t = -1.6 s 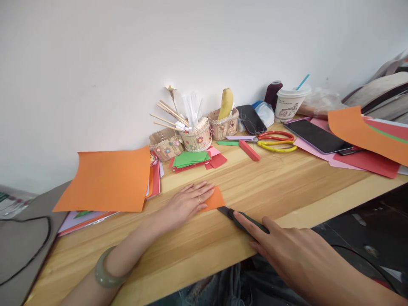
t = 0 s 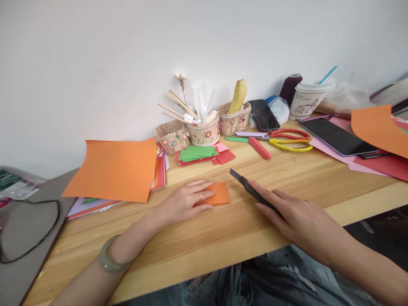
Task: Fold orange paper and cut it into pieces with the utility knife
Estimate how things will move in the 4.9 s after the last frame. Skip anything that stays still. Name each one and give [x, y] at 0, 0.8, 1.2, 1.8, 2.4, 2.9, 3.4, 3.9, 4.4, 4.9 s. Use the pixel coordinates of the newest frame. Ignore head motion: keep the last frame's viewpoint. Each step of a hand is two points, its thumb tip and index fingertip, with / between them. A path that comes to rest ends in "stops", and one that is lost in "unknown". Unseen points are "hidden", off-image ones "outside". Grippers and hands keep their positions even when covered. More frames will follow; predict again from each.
dark green utility knife: [261, 198] [268, 199] [266, 199] [265, 200] [266, 199] [266, 199] [266, 199] [267, 199] [272, 200] [275, 233]
small folded orange paper: [211, 195] [219, 193] [219, 193] [219, 193] [219, 193] [219, 193] [219, 193] [219, 193] [211, 196] [210, 195]
small orange paper rectangle: hidden [197, 175] [200, 169] [201, 169] [195, 148] [197, 159] stops
small orange paper rectangle: hidden [205, 191] [202, 206] [202, 206] [202, 206] [206, 208] [200, 177] [201, 151] stops
left hand: [212, 206]/[218, 193] [191, 173]/[190, 174] [194, 174]/[191, 175] [196, 176]/[197, 170] [182, 152]/[190, 145] [204, 225]/[210, 187] [191, 179]/[195, 178] [208, 170]/[210, 146] [210, 205]/[213, 193] [209, 194]/[215, 194]
right hand: [261, 203]/[248, 181] [268, 204]/[255, 178] [267, 205]/[254, 178] [265, 204]/[252, 180] [265, 205]/[252, 179] [265, 205]/[252, 178] [265, 204]/[252, 178] [267, 205]/[253, 179] [269, 205]/[256, 179] [276, 239]/[251, 209]

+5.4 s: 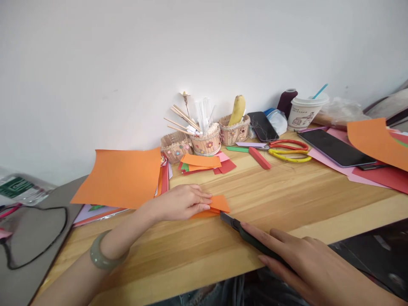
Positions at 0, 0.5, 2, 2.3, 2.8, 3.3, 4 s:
dark green utility knife: [262, 247] [260, 246] [252, 253] [256, 254] [260, 251] [266, 245] [264, 229]
small folded orange paper: [211, 206] [209, 208] [208, 213] [210, 214] [222, 217] stops
left hand: [209, 206]/[216, 208] [210, 209]/[218, 193] [205, 202]/[219, 200] [205, 203]/[222, 204] [222, 210]/[228, 201] [227, 225]/[228, 202] [225, 224]/[228, 201]
right hand: [264, 252]/[238, 222] [262, 250]/[238, 223] [260, 258]/[238, 227] [266, 257]/[243, 228] [274, 257]/[247, 227] [287, 260]/[252, 225] [273, 241]/[247, 212]

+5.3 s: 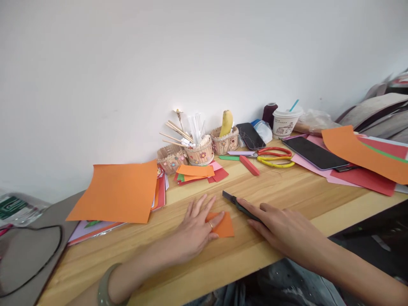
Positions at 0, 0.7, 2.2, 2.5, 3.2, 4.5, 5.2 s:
dark green utility knife: [252, 214] [263, 239] hidden [248, 248] [249, 245] [230, 200] [252, 208]
small folded orange paper: [219, 224] [204, 210] [207, 210] [207, 211] [208, 212] [207, 212] [204, 216]
left hand: [212, 230]/[224, 213] [210, 229]/[212, 210] [210, 215]/[213, 203] [211, 220]/[209, 198] [210, 223]/[209, 200] [208, 224]/[203, 189] [199, 183]/[196, 185]
right hand: [253, 218]/[238, 197] [265, 239]/[245, 215] unknown

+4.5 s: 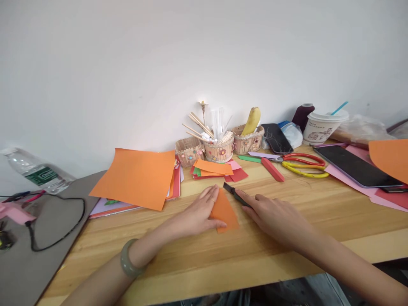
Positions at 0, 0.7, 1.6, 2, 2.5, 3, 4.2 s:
dark green utility knife: [249, 203] [274, 216] [285, 249] [272, 268] [271, 268] [271, 268] [275, 258]
small orange paper rectangle: hidden [224, 182] [208, 166] stops
left hand: [223, 224]/[219, 188] [217, 181]/[213, 183] [215, 207]/[225, 203] [222, 213]/[227, 205] [226, 223]/[227, 205] [225, 222]/[227, 205] [224, 218]/[226, 206]
right hand: [247, 207]/[237, 189] [273, 218]/[259, 198] [288, 253]/[264, 225] [277, 274]/[247, 242] [278, 274]/[248, 244] [278, 275]/[249, 243] [282, 261]/[256, 231]

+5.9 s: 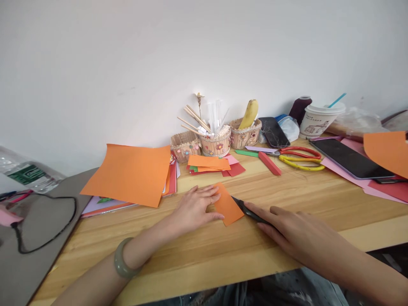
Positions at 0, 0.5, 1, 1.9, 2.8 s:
dark green utility knife: [263, 221] [248, 196] [296, 189] [300, 190] [305, 190]
small folded orange paper: [226, 205] [227, 206] [226, 203] [205, 156] [205, 156]
large orange paper sheet: [131, 173] [131, 173] [131, 173] [130, 174] [201, 252]
left hand: [224, 219]/[222, 196] [224, 219]/[222, 197] [214, 199]/[215, 181] [147, 202]/[165, 178] outside
right hand: [263, 220]/[245, 201] [246, 198]/[235, 183] [303, 195]/[279, 180] [300, 195]/[275, 179] [261, 255]/[224, 242]

